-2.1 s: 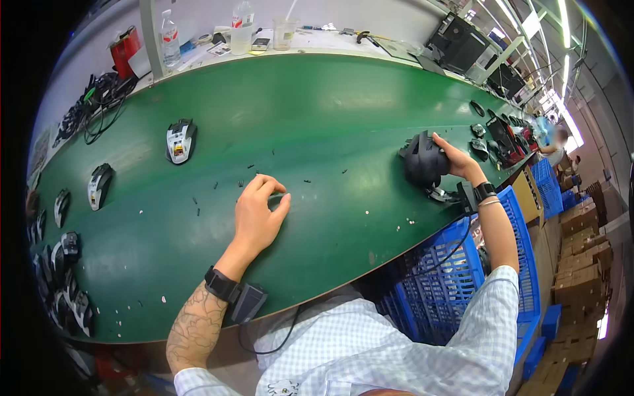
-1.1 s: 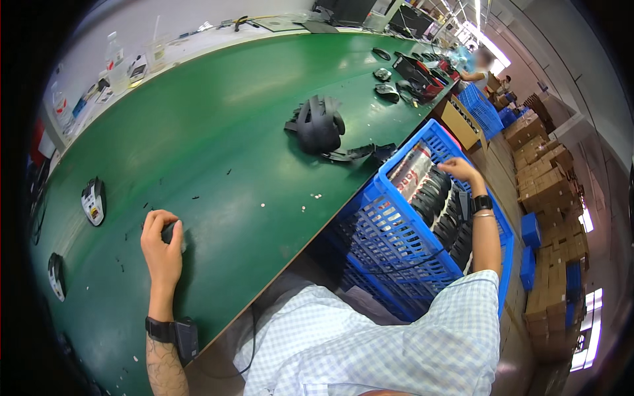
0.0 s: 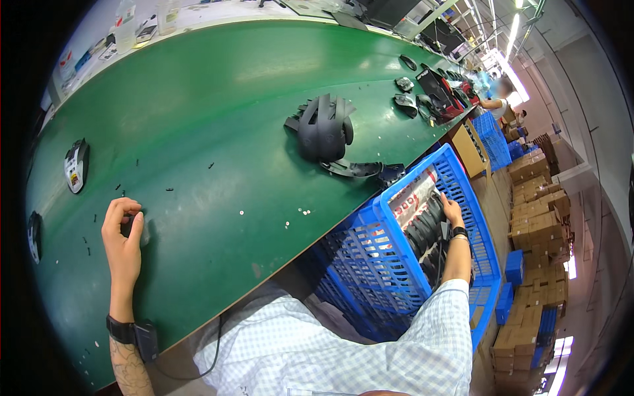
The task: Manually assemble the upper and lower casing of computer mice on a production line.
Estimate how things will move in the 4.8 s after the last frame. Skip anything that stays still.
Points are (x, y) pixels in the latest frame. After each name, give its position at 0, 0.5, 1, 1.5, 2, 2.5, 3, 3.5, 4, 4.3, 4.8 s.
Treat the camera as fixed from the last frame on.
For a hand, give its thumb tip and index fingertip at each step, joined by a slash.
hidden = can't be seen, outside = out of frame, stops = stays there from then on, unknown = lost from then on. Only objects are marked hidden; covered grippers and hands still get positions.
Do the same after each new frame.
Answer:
stack of black mouse top shells: (428, 222) (425, 223) (430, 224) (419, 228) (413, 235) (412, 238) (411, 242) (412, 243) (416, 244) stops
right hand: (440, 194)/(446, 202) (440, 198)/(442, 206) (449, 204)/(444, 212) (421, 212)/(432, 211) (416, 220)/(419, 223) (411, 224)/(416, 226) (406, 232)/(415, 233) (409, 238)/(412, 234) (413, 240)/(411, 237) (412, 242)/(411, 235) (419, 243)/(416, 234)

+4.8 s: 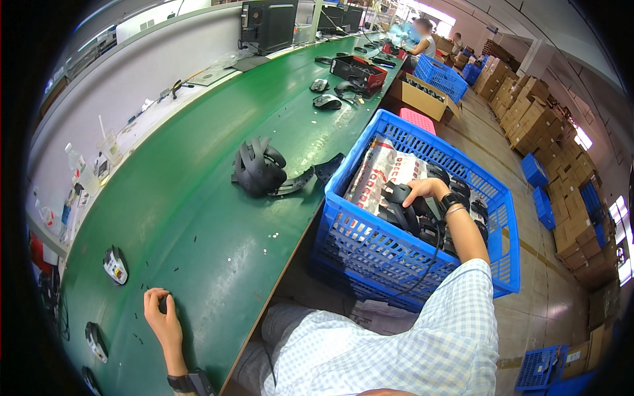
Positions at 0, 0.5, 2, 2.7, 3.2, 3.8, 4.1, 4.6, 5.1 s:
stack of black mouse top shells: (405, 207) (407, 186) (295, 150) stops
stack of black mouse top shells: hidden hidden hidden (444, 187) (444, 187) (444, 187) (440, 206) (439, 216) (438, 215)
left hand: (167, 300)/(165, 299) (167, 301)/(165, 299) (169, 306)/(167, 304) (161, 310)/(159, 309) (160, 315)/(157, 313) (162, 315)/(159, 313) (158, 317)/(156, 316) stops
right hand: (404, 207)/(401, 201) (414, 186)/(406, 176) (368, 143)/(371, 138) (386, 220)/(397, 224) (385, 224)/(389, 229) (407, 188)/(405, 201) (435, 160)/(447, 169) (431, 163)/(444, 163) (432, 166)/(444, 171)

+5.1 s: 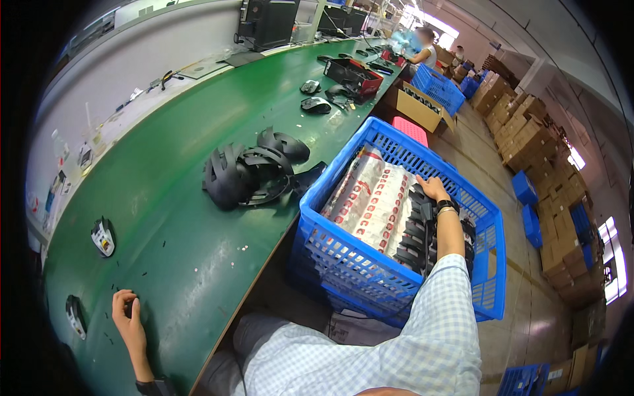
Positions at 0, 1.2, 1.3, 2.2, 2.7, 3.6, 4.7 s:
stack of black mouse top shells: (415, 228) (419, 232) (419, 232) (420, 234) (422, 240) (425, 249) (428, 235)
right hand: (415, 178)/(428, 184) (420, 218)/(422, 197) (420, 218)/(422, 198) (426, 227)/(426, 211) (422, 241)/(420, 225) (419, 250)/(415, 234) (424, 239)/(422, 214)

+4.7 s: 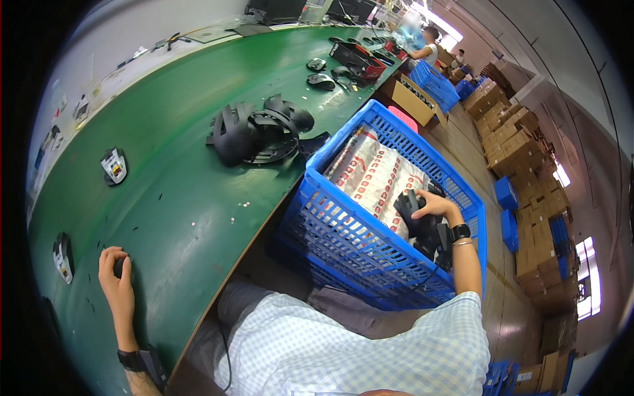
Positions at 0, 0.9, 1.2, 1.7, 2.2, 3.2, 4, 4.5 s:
stack of black mouse top shells: (417, 215) (304, 97) (301, 105) (290, 102) stops
black mouse top shell: (313, 145) (313, 145) (313, 145) (313, 145) (315, 150) (208, 125) (105, 240) (88, 260)
left hand: (124, 261)/(121, 261) (133, 266)/(129, 265) (134, 266)/(130, 264) (132, 267)/(128, 265) (132, 268)/(128, 266) (127, 258)/(123, 254) (92, 247)/(99, 244) (91, 260)/(95, 259)
right hand: (413, 219)/(411, 196) (288, 99)/(299, 75) (282, 99)/(293, 75) (313, 142)/(310, 124) (321, 160)/(312, 140) (221, 112)/(218, 102) (98, 216)/(93, 231) (110, 270)/(81, 231)

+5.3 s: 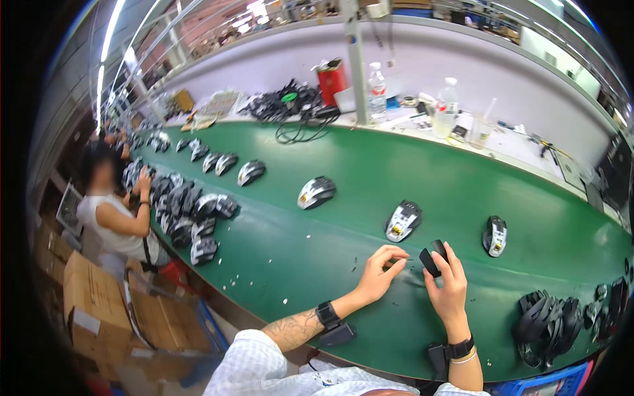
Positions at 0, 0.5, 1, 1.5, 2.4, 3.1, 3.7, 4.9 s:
black mouse top shell: (434, 259) (467, 245) (499, 229) (498, 234) (403, 260) (400, 259) (402, 260) (428, 255)
open silver and black mouse body: (494, 236) (494, 236) (498, 236) (499, 239) (399, 264) (396, 264) (398, 264) (424, 260)
open silver and black mouse body: (402, 221) (410, 217) (335, 185) (354, 195) stops
left hand: (406, 263)/(408, 259) (410, 229)/(411, 204) (343, 193)/(334, 169) (388, 250)/(380, 214) (404, 273)/(400, 251) (392, 266)/(395, 251) (393, 266)/(397, 253) (393, 261)/(405, 284)
right hand: (429, 271)/(436, 253) (455, 253)/(465, 240) (495, 227)/(515, 217) (492, 227)/(506, 228) (399, 283)/(424, 246) (420, 273)/(415, 275) (417, 274)/(416, 269) (422, 273)/(425, 264)

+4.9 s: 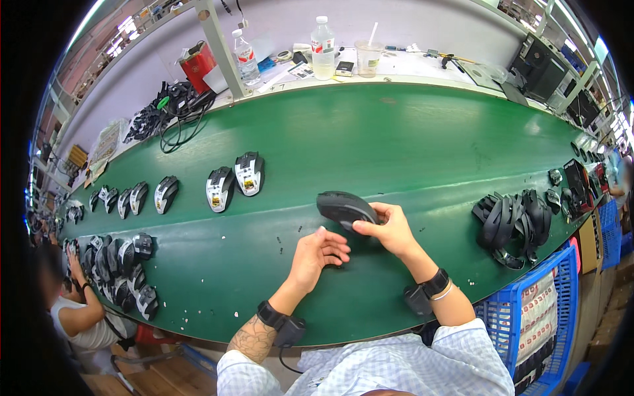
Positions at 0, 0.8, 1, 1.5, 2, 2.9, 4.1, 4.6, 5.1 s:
black mouse top shell: (349, 206) (338, 216) (370, 184) (426, 167) stops
open silver and black mouse body: (347, 213) (336, 222) (367, 190) (425, 170) stops
open silver and black mouse body: (249, 173) (249, 173) (249, 173) (249, 173) (249, 173) (249, 173) (299, 161) (322, 201) (333, 214)
black mouse top shell: hidden hidden hidden hidden (502, 213) (346, 228) (383, 193) (371, 199) (341, 217)
left hand: (317, 225)/(343, 243) (329, 229)/(340, 248) (320, 229)/(340, 249) (319, 230)/(333, 248) (319, 232)/(330, 249) (314, 226)/(333, 238) (304, 176)/(279, 152) (294, 201)/(306, 192) (327, 220)/(314, 200)
right hand: (354, 225)/(355, 213) (341, 234)/(351, 220) (365, 200)/(384, 184) (434, 181)/(462, 161) (501, 216)/(518, 198) (349, 247)/(348, 212) (376, 208)/(380, 190) (370, 217)/(371, 193) (342, 245)/(360, 208)

